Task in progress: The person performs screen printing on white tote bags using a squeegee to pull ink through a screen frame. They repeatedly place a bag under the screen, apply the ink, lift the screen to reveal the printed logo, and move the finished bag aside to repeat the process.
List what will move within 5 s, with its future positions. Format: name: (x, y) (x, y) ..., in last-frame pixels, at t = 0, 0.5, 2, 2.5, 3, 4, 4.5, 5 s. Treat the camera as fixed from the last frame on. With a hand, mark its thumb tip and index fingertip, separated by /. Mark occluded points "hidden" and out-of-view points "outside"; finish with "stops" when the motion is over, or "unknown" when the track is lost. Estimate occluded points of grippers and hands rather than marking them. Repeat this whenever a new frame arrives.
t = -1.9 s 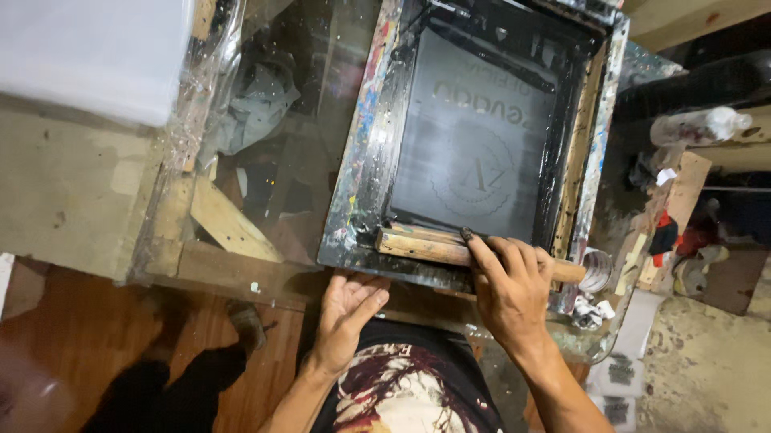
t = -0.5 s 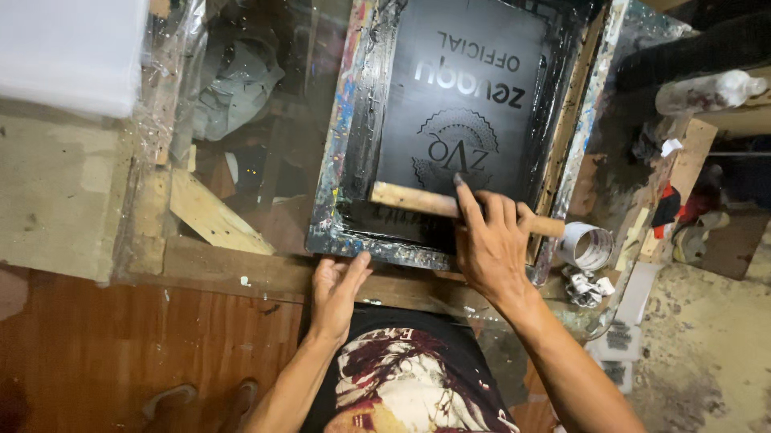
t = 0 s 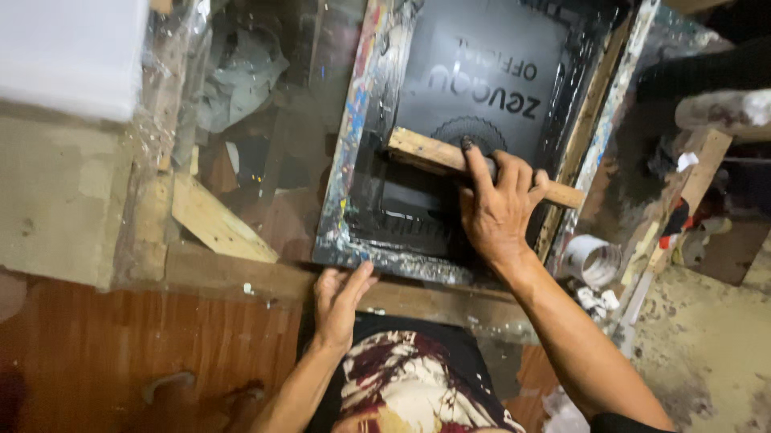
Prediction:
wooden squeegee: (484, 170) (524, 4) hidden hidden hidden hidden (585, 236) (481, 219)
paint-stained screen printing frame: (479, 111) (477, 115) hidden (602, 74) (616, 101) hidden (528, 153) (482, 118)
clear plastic bag: hidden hidden (440, 211) (443, 210) (457, 214) (86, 141) (98, 161) (98, 161)
left hand: (368, 275)/(361, 267) (367, 277)/(367, 283) (363, 255)/(363, 258) (363, 244)/(352, 237) (396, 263)/(387, 245) outside (364, 328)/(316, 269) (374, 279)/(362, 265)
right hand: (471, 199)/(472, 158) (500, 36)/outside unknown

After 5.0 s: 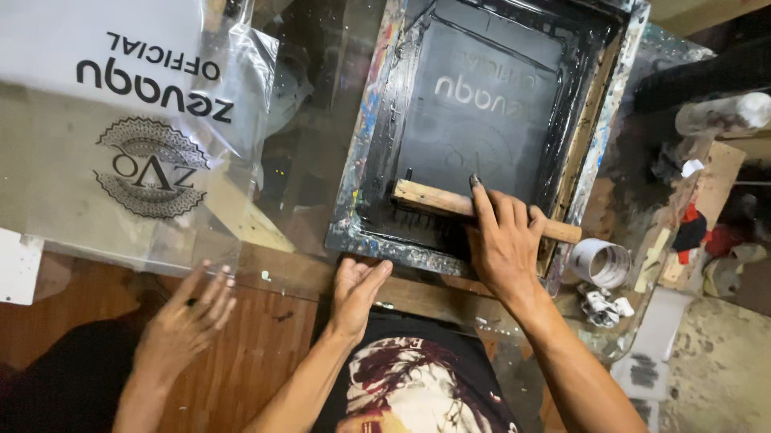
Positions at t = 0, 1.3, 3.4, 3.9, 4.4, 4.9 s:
wooden squeegee: (485, 212) (518, 48) hidden (573, 216) (482, 220) (488, 156)
paint-stained screen printing frame: (488, 126) (486, 122) (548, 85) (512, 125) (487, 128) (488, 129)
clear plastic bag: hidden hidden (200, 156) (163, 166) hidden hidden
left hand: (385, 278)/(374, 266) (389, 276)/(352, 302) (38, 240)/(17, 246) (402, 321)/(381, 263) (390, 284)/(378, 266) (390, 281)/(372, 286)
right hand: (474, 239)/(478, 196) (510, 83)/(516, 30) outside/(767, 188) (592, 242)/(624, 219) (469, 244)/(469, 203) (473, 179)/(482, 137)

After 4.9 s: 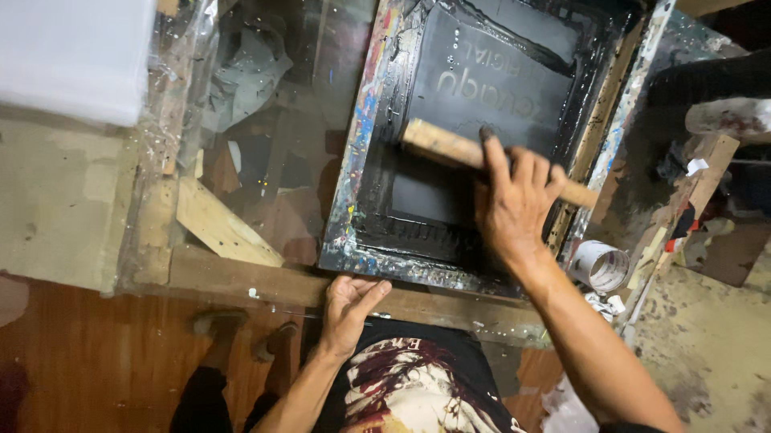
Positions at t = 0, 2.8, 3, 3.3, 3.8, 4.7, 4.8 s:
wooden squeegee: (498, 164) hidden hidden outside (553, 264) (532, 69) (518, 129)
paint-stained screen printing frame: (494, 126) (652, 87) (634, 106) (615, 140) (529, 147) (489, 122) (491, 123)
clear plastic bag: hidden (433, 209) (289, 150) (172, 124) (159, 165) hidden hidden
left hand: (387, 292)/(368, 297) (302, 268)/(294, 221) (164, 267)/(127, 238) (92, 278)/(45, 262) (403, 339)/(388, 302) (386, 301)/(365, 300) (385, 301)/(365, 301)
right hand: (479, 187)/(492, 143) outside outside outside (571, 281)/(582, 266) (516, 83)/(522, 61) (503, 140)/(505, 124)

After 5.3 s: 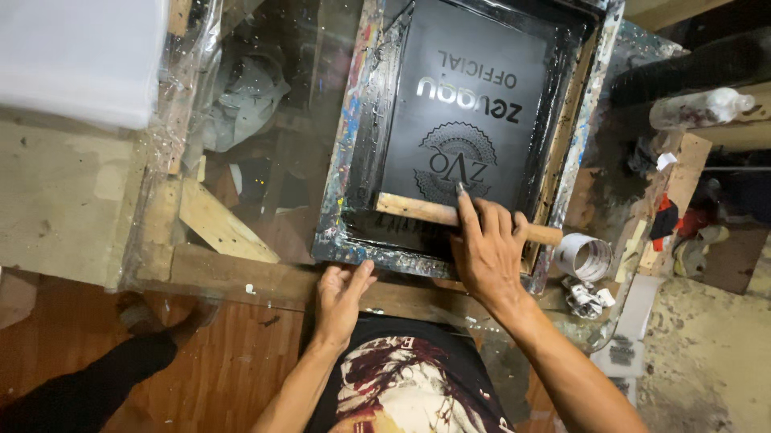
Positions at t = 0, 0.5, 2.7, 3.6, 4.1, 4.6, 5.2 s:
wooden squeegee: (469, 219) (476, 159) hidden (699, 101) (504, 226) (468, 206) (500, 43)
paint-stained screen printing frame: (467, 120) (469, 125) (571, 72) (531, 121) (472, 132) (469, 123) (464, 124)
clear plastic bag: hidden hidden (443, 206) (187, 146) hidden hidden hidden
left hand: (369, 276)/(362, 268) (371, 276)/(372, 277) (386, 262)/(387, 243) (117, 276)/(60, 266) (366, 306)/(345, 306) (364, 287)/(353, 266) (357, 284)/(347, 263)
right hand: (457, 244)/(457, 204) (466, 184)/(464, 139) outside (712, 162)/outside (502, 247)/(505, 212) (453, 224)/(460, 189) (484, 80)/(502, 16)

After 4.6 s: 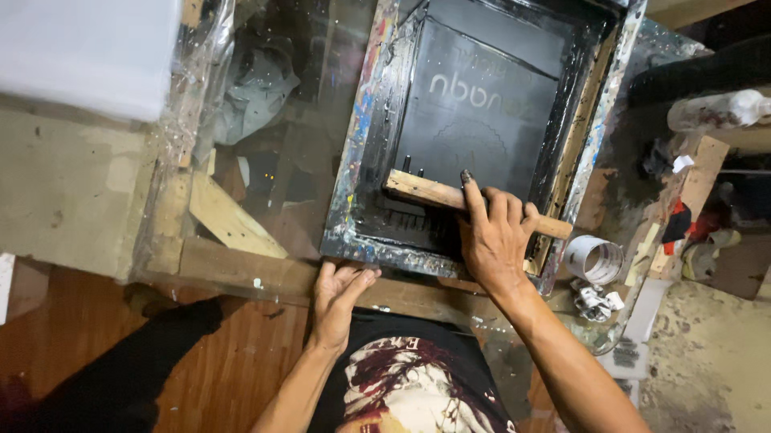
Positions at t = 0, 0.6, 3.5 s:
wooden squeegee: (478, 204) (517, 38) hidden
paint-stained screen printing frame: (482, 120) (476, 120) (574, 67)
left hand: (371, 282)/(361, 261) (365, 279)/(354, 258) (83, 282)/(44, 293)
right hand: (462, 222)/(470, 186) (499, 76)/(520, 10) (737, 193)/(730, 192)

